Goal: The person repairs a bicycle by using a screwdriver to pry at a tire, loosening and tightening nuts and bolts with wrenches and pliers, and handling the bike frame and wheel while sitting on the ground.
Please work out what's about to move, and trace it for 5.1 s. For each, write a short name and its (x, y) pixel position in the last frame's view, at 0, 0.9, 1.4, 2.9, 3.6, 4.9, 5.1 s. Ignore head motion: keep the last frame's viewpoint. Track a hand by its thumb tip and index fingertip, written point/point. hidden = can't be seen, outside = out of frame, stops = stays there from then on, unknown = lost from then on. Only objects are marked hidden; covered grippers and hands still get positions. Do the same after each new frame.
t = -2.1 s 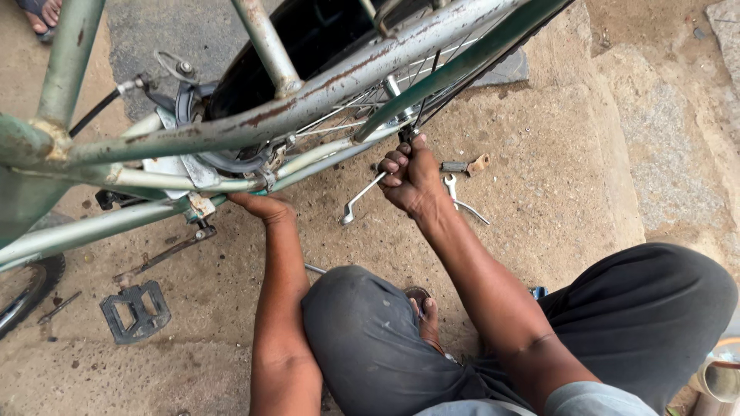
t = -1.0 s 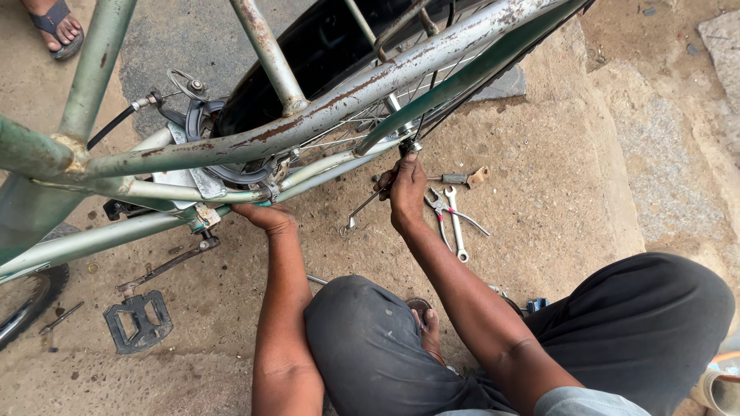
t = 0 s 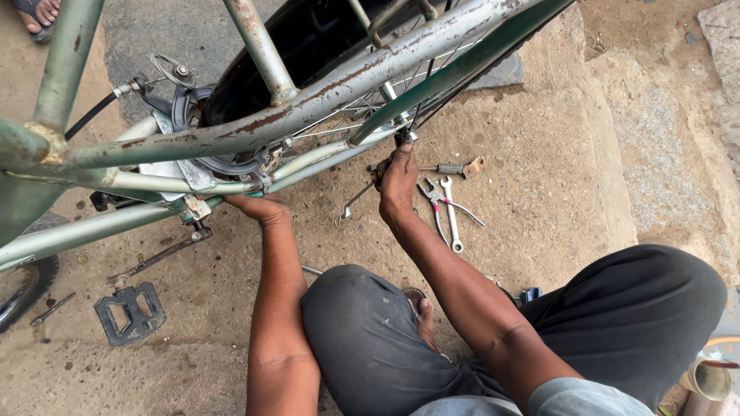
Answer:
silver offset ring wrench: (370, 186) (499, 133) (500, 119) (503, 126) hidden hidden hidden
green bicycle with rear rack: (249, 129) (239, 170) (235, 138) (234, 150) (238, 173) (224, 164) (225, 167)
left hand: (216, 192)/(219, 166) (234, 191)/(249, 182) (421, 146)/(381, 144) (418, 151)/(376, 137) (399, 165)/(371, 147) (416, 141)/(383, 134) (416, 149)/(385, 143)
right hand: (410, 143)/(392, 160) (431, 158)/(428, 150) (436, 140)/(434, 130) (436, 148)/(435, 137) (444, 158)/(427, 150) (440, 154)/(436, 149) (440, 156)/(437, 149)

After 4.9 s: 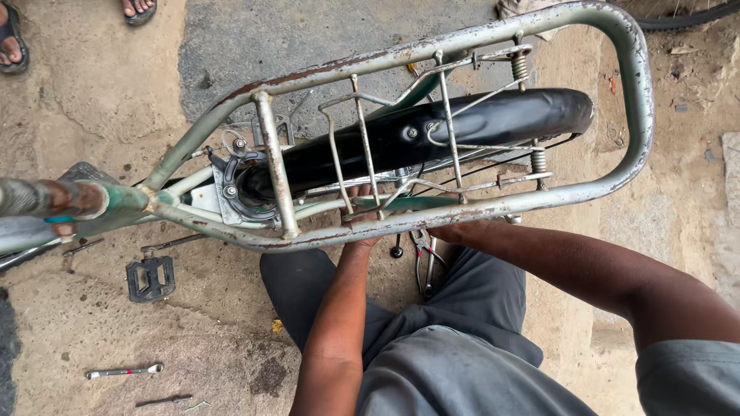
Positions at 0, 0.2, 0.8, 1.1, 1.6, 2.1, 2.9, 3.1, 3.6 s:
green bicycle with rear rack: (249, 185) (249, 186) (242, 198) (235, 202) (230, 202) (248, 179) (244, 193) (241, 196) (240, 200)
left hand: (405, 205)/(380, 191) (404, 210)/(381, 197) (396, 216)/(376, 199) (397, 214)/(375, 195) (400, 212)/(377, 190) (402, 205)/(389, 199) (406, 209)/(373, 191) (403, 212)/(366, 191) (402, 210)/(362, 189)
right hand: (421, 220)/(420, 215) (420, 222)/(420, 216) (426, 222)/(427, 205) (427, 217)/(419, 203) (435, 232)/(434, 216) (421, 217)/(420, 211) (424, 218)/(428, 206) (424, 221)/(427, 205) (429, 217)/(420, 205)

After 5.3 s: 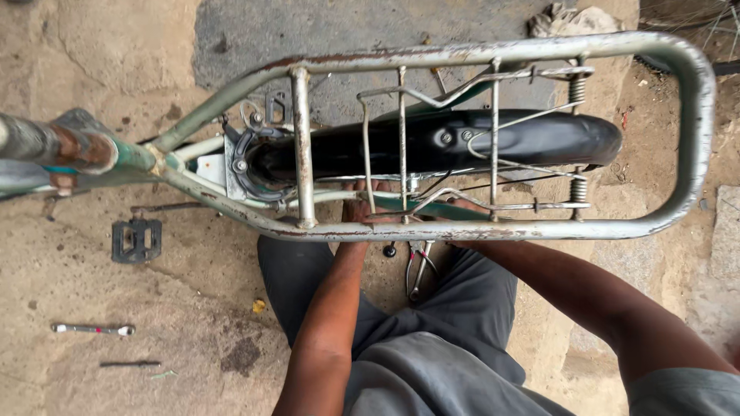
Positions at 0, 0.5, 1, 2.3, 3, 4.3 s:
silver offset ring wrench: hidden hidden hidden (429, 103) (418, 120) (416, 126)
green bicycle with rear rack: (260, 162) (266, 160) (277, 156) outside outside (291, 3)
left hand: (376, 185)/(364, 189) (408, 216)/(389, 191) (408, 211)/(395, 184) (593, 80)/(486, 26) (559, 80)/(492, 26) (543, 78)/(494, 20)
right hand: (432, 219)/(436, 211) (414, 223)/(416, 211) (411, 221)/(413, 207) (434, 105)/(422, 111) (424, 122)/(407, 127) (417, 139)/(405, 136)

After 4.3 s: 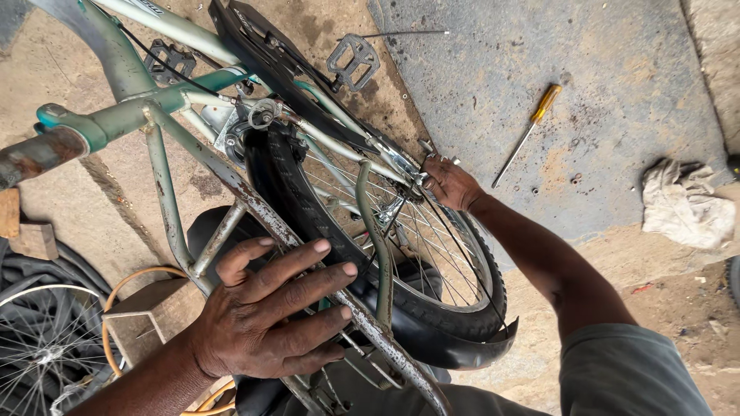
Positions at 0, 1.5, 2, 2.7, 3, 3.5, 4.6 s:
silver offset ring wrench: (439, 169) (437, 171) (443, 170) (454, 183) (468, 200) (458, 173) (454, 189)
green bicycle with rear rack: (266, 150) (268, 142) (271, 144) (257, 142) (255, 139) (270, 143) (267, 161)
left hand: (344, 361)/(343, 315) (350, 347)/(341, 314) (350, 337)/(344, 316) (349, 345)/(339, 314) (345, 342)/(340, 310) (341, 336)/(344, 305) (338, 339)/(341, 314)
right hand: (428, 180)/(425, 167) (430, 177)/(438, 180) (430, 176)/(437, 180) (429, 179)/(439, 192) (433, 183)/(448, 204) (435, 175)/(444, 179) (431, 185)/(437, 189)

